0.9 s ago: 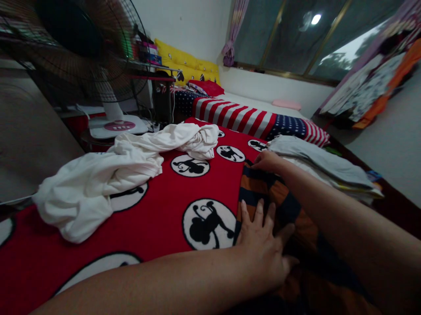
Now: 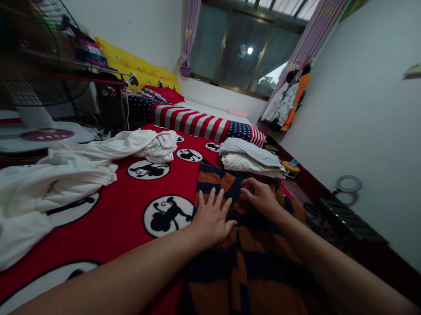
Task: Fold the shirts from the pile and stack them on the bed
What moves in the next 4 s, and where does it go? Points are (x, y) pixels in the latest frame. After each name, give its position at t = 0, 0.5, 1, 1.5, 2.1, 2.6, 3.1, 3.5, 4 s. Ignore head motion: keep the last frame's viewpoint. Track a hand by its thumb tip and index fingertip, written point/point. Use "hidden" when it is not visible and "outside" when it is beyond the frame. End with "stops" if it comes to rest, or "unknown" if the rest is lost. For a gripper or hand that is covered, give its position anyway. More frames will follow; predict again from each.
brown and navy striped shirt: (247, 236) (250, 241) (250, 245) (240, 249) (239, 255) (230, 240) (233, 228) stops
left hand: (238, 221)/(232, 199) (236, 219)/(232, 199) (235, 220)/(243, 209) (231, 211)/(234, 189) (243, 199)/(241, 194) (224, 193)/(228, 190) (228, 197)/(233, 191) (227, 197)/(229, 180) (225, 194)/(226, 179)
right hand: (242, 189)/(241, 186) (292, 209)/(298, 214) (297, 184)/(300, 187) (288, 250)/(290, 245) outside (287, 309)/(282, 310) (243, 178)/(241, 176) (232, 176)/(228, 169) (261, 177)/(263, 181)

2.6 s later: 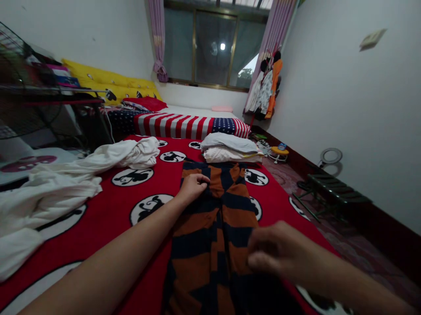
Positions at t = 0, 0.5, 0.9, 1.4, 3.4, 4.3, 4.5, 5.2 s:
brown and navy striped shirt: (217, 223) (219, 213) (218, 212) (221, 212) (215, 181) (221, 200) (219, 201) (219, 205)
left hand: (205, 183)/(210, 180) (210, 187)/(215, 180) (209, 187)/(210, 172) (207, 185)/(207, 171) (191, 174)/(186, 173) (195, 209)/(200, 199) (193, 221)/(200, 210) (196, 202)/(198, 182)
right hand: (252, 260)/(250, 262) (223, 168)/(221, 166) (211, 167)/(207, 162) (240, 164)/(244, 166) unknown

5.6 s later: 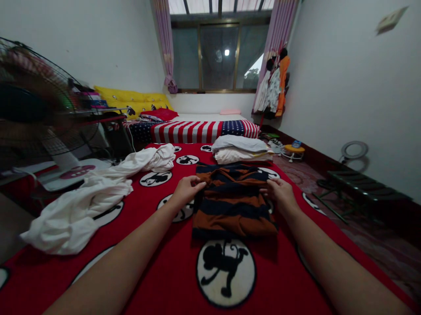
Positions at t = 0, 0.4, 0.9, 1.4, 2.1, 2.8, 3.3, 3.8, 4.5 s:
brown and navy striped shirt: (234, 199) (233, 199) (230, 201) (225, 201) (232, 202) (229, 205) (230, 206) (232, 201) (231, 198)
left hand: (207, 183)/(204, 184) (203, 180)/(200, 185) (198, 164)/(205, 168) (184, 157)/(189, 166) (224, 182)/(226, 182) (222, 182)/(220, 168) (222, 184)/(228, 177) (219, 213)/(215, 210) (207, 204)/(200, 205)

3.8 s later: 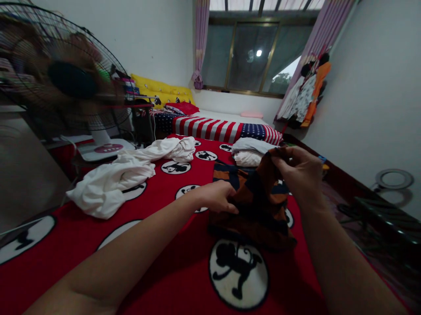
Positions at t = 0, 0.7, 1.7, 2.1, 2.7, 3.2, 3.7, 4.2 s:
brown and navy striped shirt: (255, 206) (250, 202) (252, 206) (256, 220) (246, 215) (243, 218) stops
left hand: (239, 215)/(234, 210) (226, 202)/(217, 202) (213, 233)/(198, 232) (210, 255)/(197, 255) (237, 198)/(233, 188) (227, 209)/(232, 203) (226, 211)/(224, 202) (231, 187)/(226, 181)
right hand: (273, 157)/(275, 153) (286, 179)/(286, 178) (312, 256)/(320, 257) (295, 225)/(308, 235) (247, 230)/(247, 231) (251, 222)/(248, 220) (253, 215)/(253, 199) (257, 193)/(256, 184)

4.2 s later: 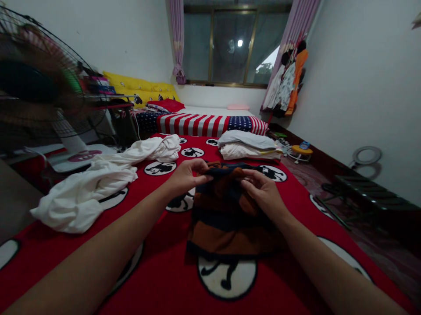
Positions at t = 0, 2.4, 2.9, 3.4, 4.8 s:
brown and navy striped shirt: (230, 213) (235, 202) (234, 200) (234, 197) (233, 194)
left hand: (213, 181)/(209, 176) (212, 154)/(217, 155) (211, 158)/(213, 158) unknown
right hand: (239, 185)/(239, 175) (256, 159)/(253, 158) (251, 166)/(250, 164) (252, 167)/(255, 164) (284, 233)/(291, 239)

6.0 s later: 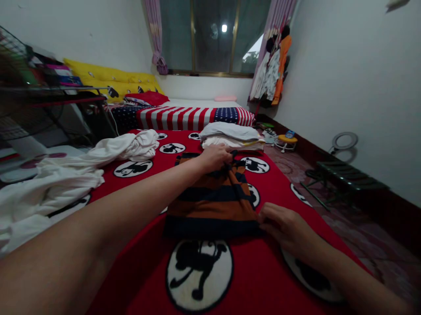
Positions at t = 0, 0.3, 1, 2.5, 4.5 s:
brown and navy striped shirt: (212, 194) (213, 195) (214, 190) (209, 187) (212, 177)
left hand: (227, 161)/(227, 164) (229, 159)/(232, 162) (192, 167)/(194, 161) (170, 221)/(175, 216) (145, 151)/(153, 162)
right hand: (264, 222)/(265, 228) (269, 227)/(269, 233) (225, 188)/(227, 175) (198, 231)/(196, 227) (240, 149)/(241, 152)

